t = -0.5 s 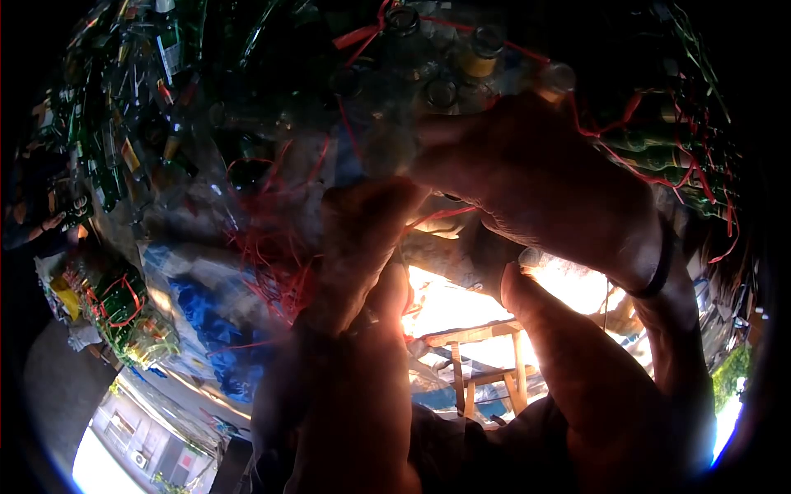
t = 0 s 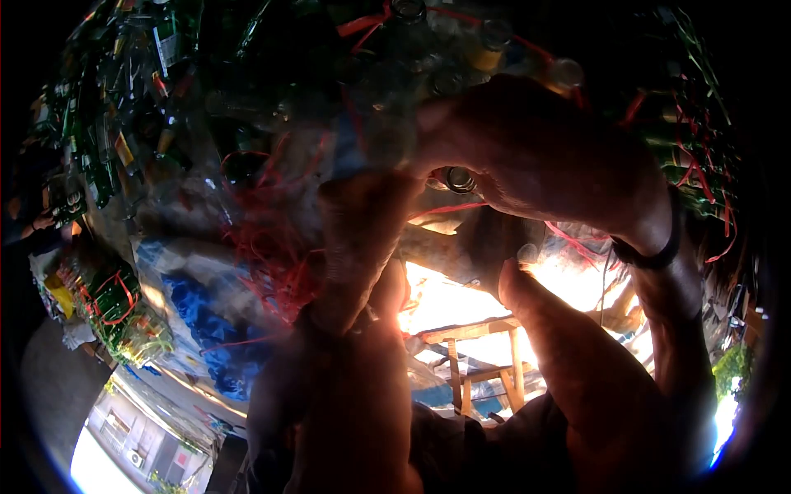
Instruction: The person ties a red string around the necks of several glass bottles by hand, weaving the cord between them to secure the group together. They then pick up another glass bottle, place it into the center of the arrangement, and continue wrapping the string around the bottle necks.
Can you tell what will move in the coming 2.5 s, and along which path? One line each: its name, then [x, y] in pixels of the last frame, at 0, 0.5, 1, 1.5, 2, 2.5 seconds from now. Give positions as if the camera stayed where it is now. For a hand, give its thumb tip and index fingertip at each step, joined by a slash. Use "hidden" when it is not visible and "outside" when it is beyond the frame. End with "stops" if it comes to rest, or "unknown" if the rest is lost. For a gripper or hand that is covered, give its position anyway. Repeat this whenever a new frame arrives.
red plastic string: [442, 210] [445, 212] [439, 203] [434, 182] [447, 156] [445, 150]
left hand: [418, 176]/[414, 183] [411, 165]/[406, 181] [409, 170]/[404, 187] [421, 176]/[423, 178] [436, 182]/[438, 178] [436, 181]/[438, 175]
right hand: [489, 164]/[438, 157] [457, 194]/[417, 145] [477, 200]/[401, 143] [486, 178]/[433, 144] [492, 124]/[500, 105] [487, 91]/[497, 76]

